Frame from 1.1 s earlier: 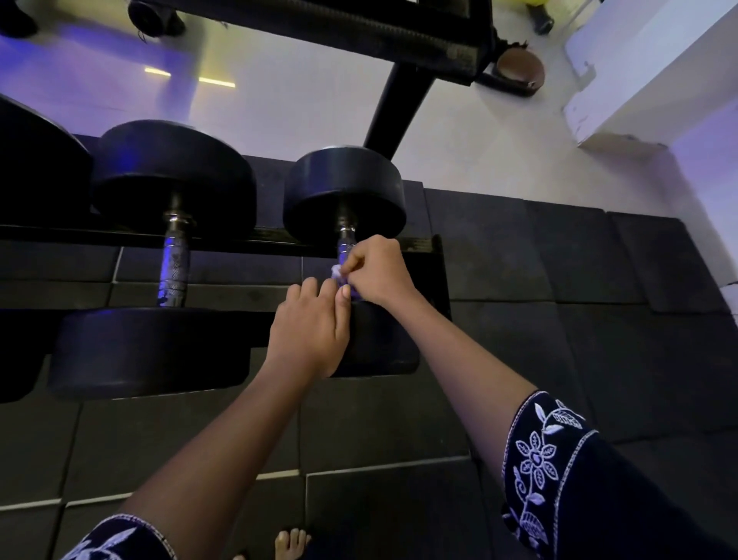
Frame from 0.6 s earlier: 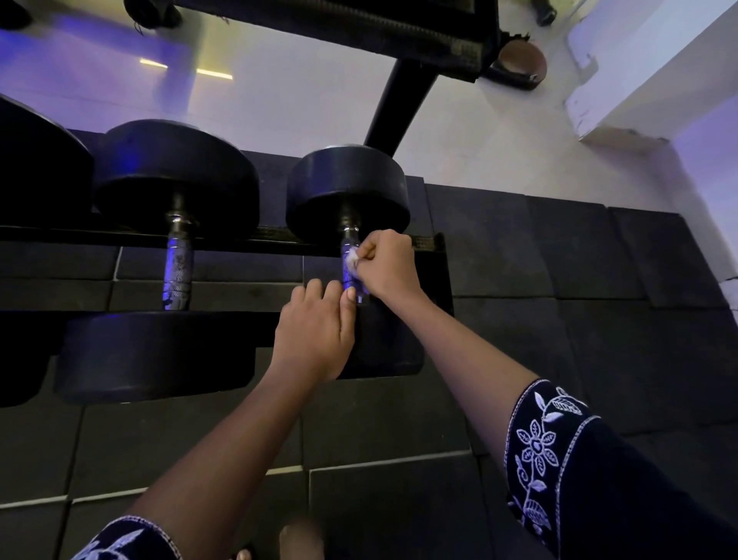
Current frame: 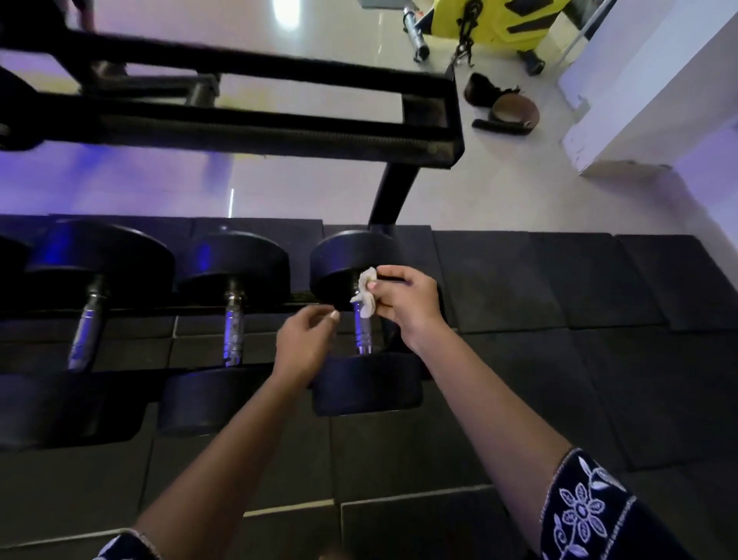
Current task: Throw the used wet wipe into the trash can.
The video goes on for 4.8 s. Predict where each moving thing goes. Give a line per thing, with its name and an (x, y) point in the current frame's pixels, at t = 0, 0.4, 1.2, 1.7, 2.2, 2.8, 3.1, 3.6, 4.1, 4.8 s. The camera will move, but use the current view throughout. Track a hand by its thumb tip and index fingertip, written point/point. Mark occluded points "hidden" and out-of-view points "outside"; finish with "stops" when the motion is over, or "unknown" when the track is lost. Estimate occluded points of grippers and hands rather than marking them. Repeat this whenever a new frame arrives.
crumpled white wet wipe: (366, 292) (308, 214) hidden hidden hidden hidden hidden hidden hidden hidden
left hand: (335, 315)/(336, 312) (315, 222)/(320, 212) unknown
right hand: (367, 289)/(374, 275) (321, 212)/(313, 182) unknown

